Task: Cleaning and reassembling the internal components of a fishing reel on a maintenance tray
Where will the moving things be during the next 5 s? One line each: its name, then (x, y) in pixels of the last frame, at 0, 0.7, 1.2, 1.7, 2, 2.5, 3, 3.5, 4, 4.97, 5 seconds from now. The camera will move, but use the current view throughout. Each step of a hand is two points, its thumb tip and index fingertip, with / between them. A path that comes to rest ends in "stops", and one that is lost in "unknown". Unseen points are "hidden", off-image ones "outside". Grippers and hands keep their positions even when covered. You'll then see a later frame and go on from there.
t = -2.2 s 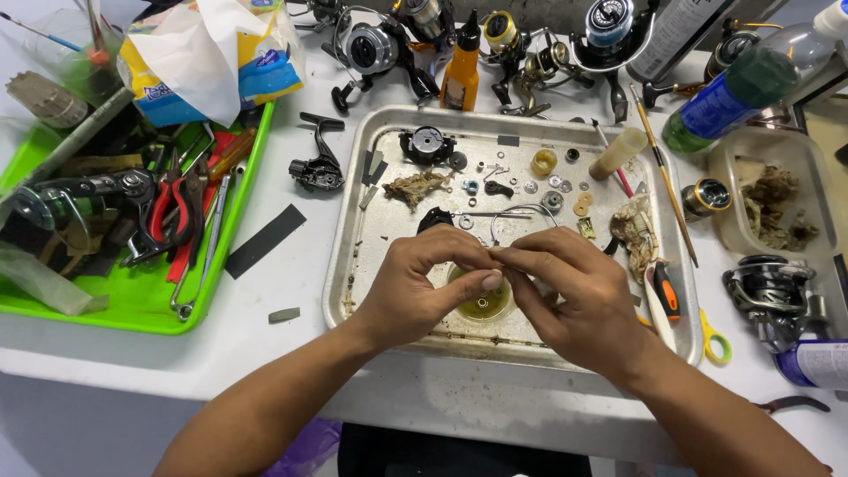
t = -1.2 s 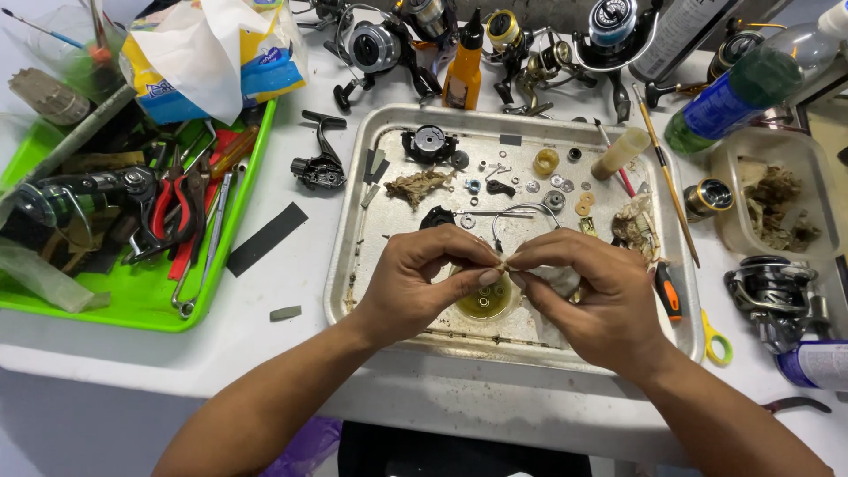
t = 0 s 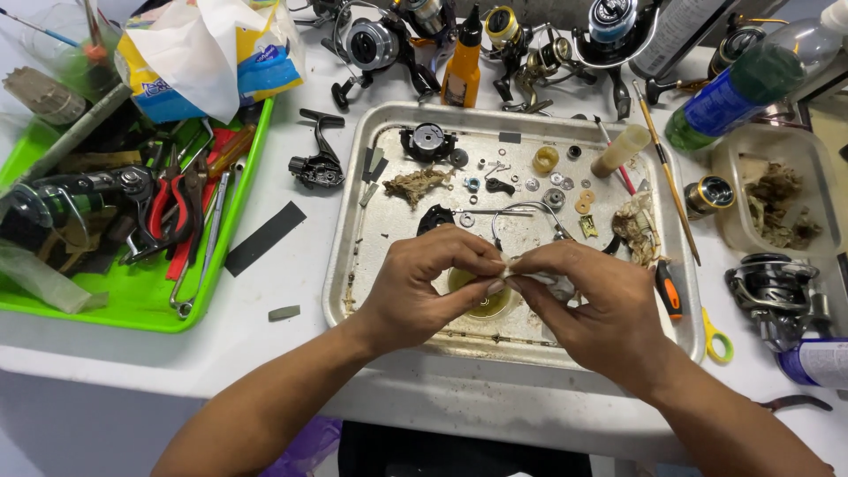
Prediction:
crumpled white tissue: (558, 285) (561, 320) (551, 285) (555, 296) (552, 280) (570, 296) (545, 272) (572, 213) (598, 196) (443, 267) (437, 257)
left hand: (497, 284)/(499, 274) (499, 284)/(508, 286) (499, 281)/(501, 270) (500, 278)/(507, 273) (505, 286)/(500, 260) (494, 267)/(496, 261) (503, 274)/(504, 266) (461, 223)/(463, 214) (463, 227)/(466, 219) (463, 262)/(443, 277) (450, 258)/(431, 277)
right hand: (517, 277)/(511, 269) (518, 281)/(513, 277) (512, 285)/(505, 271) (513, 281)/(508, 274) (511, 277)/(511, 266) (524, 260)/(515, 262) (503, 272)/(494, 254) (555, 222)/(554, 204) (580, 203)/(586, 182) (515, 249)/(494, 222) (515, 244)/(499, 218)

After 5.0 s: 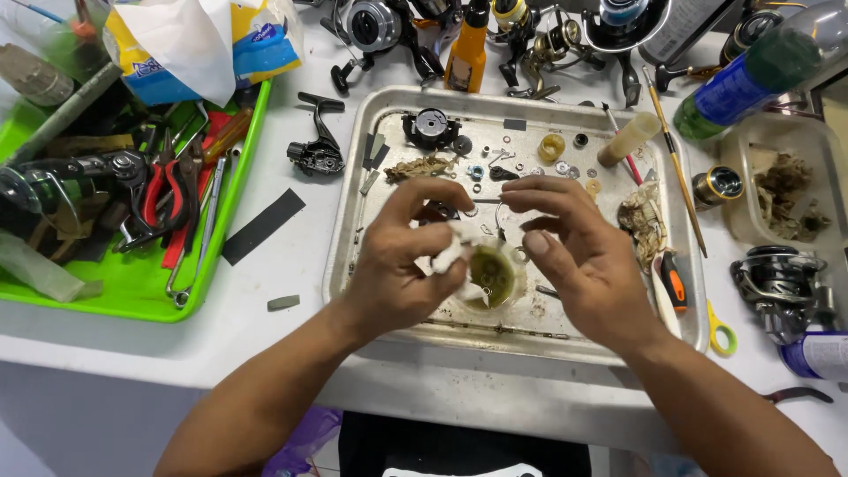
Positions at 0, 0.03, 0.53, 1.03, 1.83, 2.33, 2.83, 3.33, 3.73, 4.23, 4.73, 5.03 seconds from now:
crumpled white tissue: (448, 258) (441, 248) (397, 207) (406, 215) (384, 230) stops
left hand: (467, 253)/(446, 269) (454, 249)/(434, 269) (392, 206)/(380, 197) (401, 227)/(406, 197) (483, 274)/(486, 231) (490, 272)/(489, 213) (481, 266)/(478, 219) (485, 278)/(487, 225) stops
right hand: (522, 240)/(500, 213) (521, 235)/(505, 208) (512, 270)/(496, 264) (492, 284)/(486, 284) (499, 268)/(502, 263) (516, 296)/(495, 259) (512, 318)/(495, 256) (526, 320)/(511, 256) (537, 309)/(517, 249) (551, 302)/(525, 246) (564, 291)/(530, 245) (564, 287)/(526, 246)

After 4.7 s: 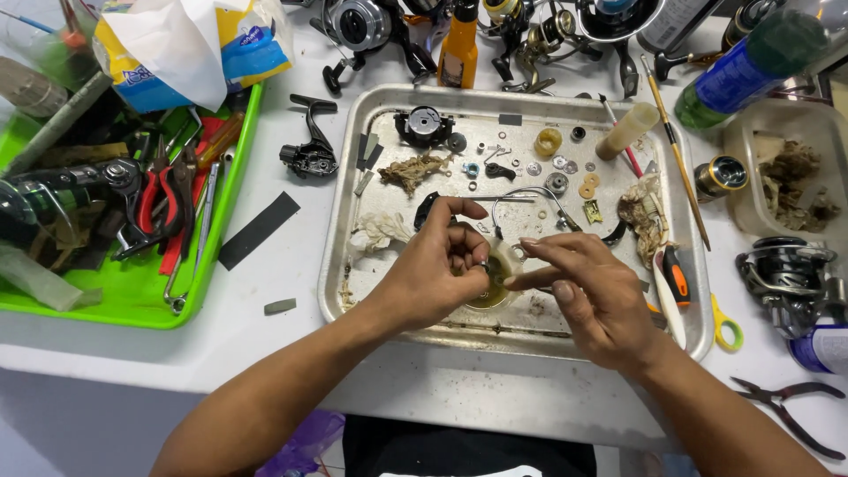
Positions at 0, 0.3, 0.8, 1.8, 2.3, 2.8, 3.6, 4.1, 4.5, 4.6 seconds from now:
right hand: (561, 290)/(526, 244) (561, 286)/(522, 245) (544, 304)/(506, 247) (544, 310)/(506, 246) (548, 323)/(516, 233) (561, 317)/(519, 240) (561, 306)/(513, 241) (567, 304)/(519, 239) (578, 301)/(522, 248) (575, 302)/(519, 244)

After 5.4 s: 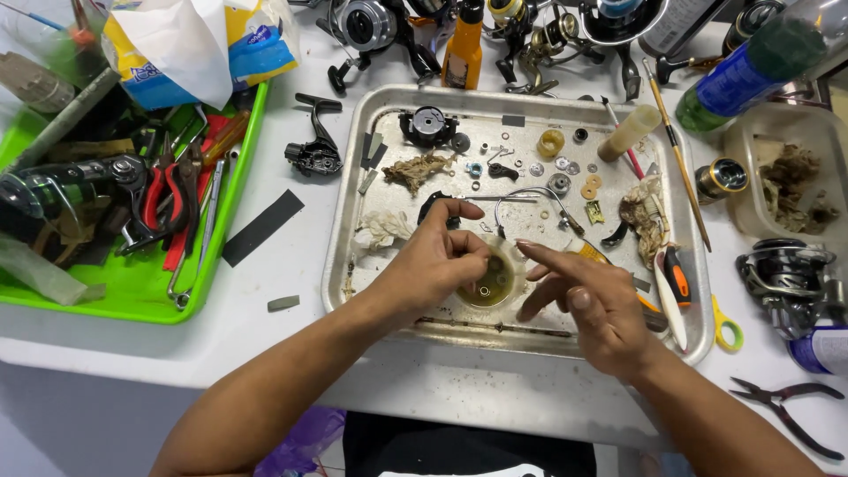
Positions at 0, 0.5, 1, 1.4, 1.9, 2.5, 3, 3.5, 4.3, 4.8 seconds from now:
small metal bearing: (489, 261) (493, 262) (493, 261) (492, 260) (496, 265) (508, 274) (507, 273) (509, 266) (511, 279) hidden
left hand: (481, 272)/(481, 218) (484, 267)/(481, 216) (483, 265)/(478, 213) (483, 265)/(478, 215) (487, 273)/(483, 216) (497, 283)/(490, 210) (501, 268)/(486, 210) (494, 273)/(485, 210) (507, 287)/(513, 215) (469, 223)/(447, 171)
right hand: (579, 298)/(518, 245) (562, 299)/(513, 234) (572, 294)/(518, 233) (569, 297)/(513, 252) (528, 285)/(513, 244) (520, 274)/(514, 254) (514, 278)/(511, 273) (522, 263)/(511, 266) (515, 272)/(518, 271) (492, 272)/(492, 268)

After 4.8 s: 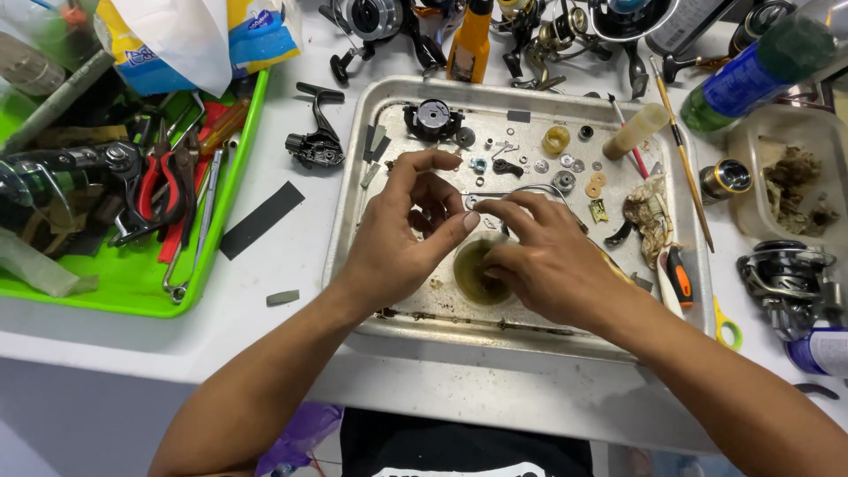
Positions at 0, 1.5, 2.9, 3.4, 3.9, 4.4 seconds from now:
left hand: (476, 218)/(455, 165) (461, 203)/(454, 177) (488, 279)/(495, 224) (485, 268)/(488, 215) (489, 265)/(487, 216) (493, 268)/(491, 217)
right hand: (496, 268)/(496, 264) (494, 275)/(488, 253) (497, 276)/(500, 259) (526, 311)/(518, 235) (560, 282)/(542, 235) (545, 290)/(525, 233)

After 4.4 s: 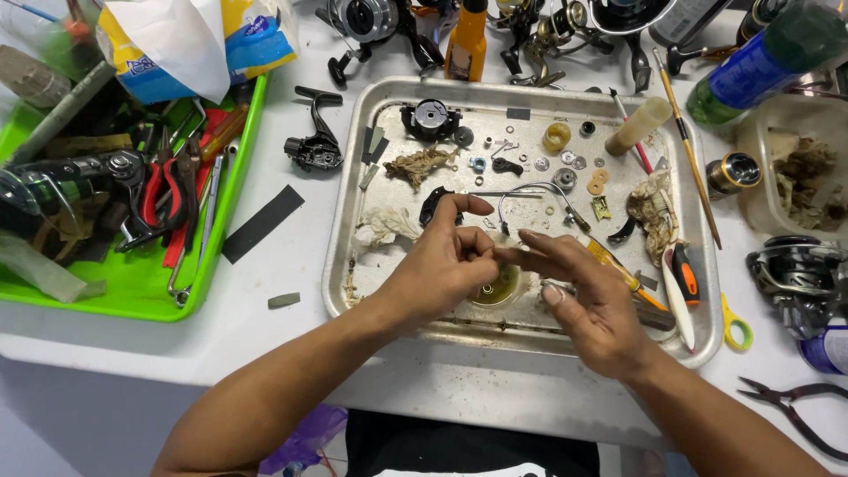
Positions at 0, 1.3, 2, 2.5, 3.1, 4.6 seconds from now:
right hand: (544, 291)/(523, 234) (549, 278)/(519, 233) (575, 272)/(532, 233) (550, 307)/(513, 244) (587, 279)/(537, 240) (583, 298)/(524, 253)

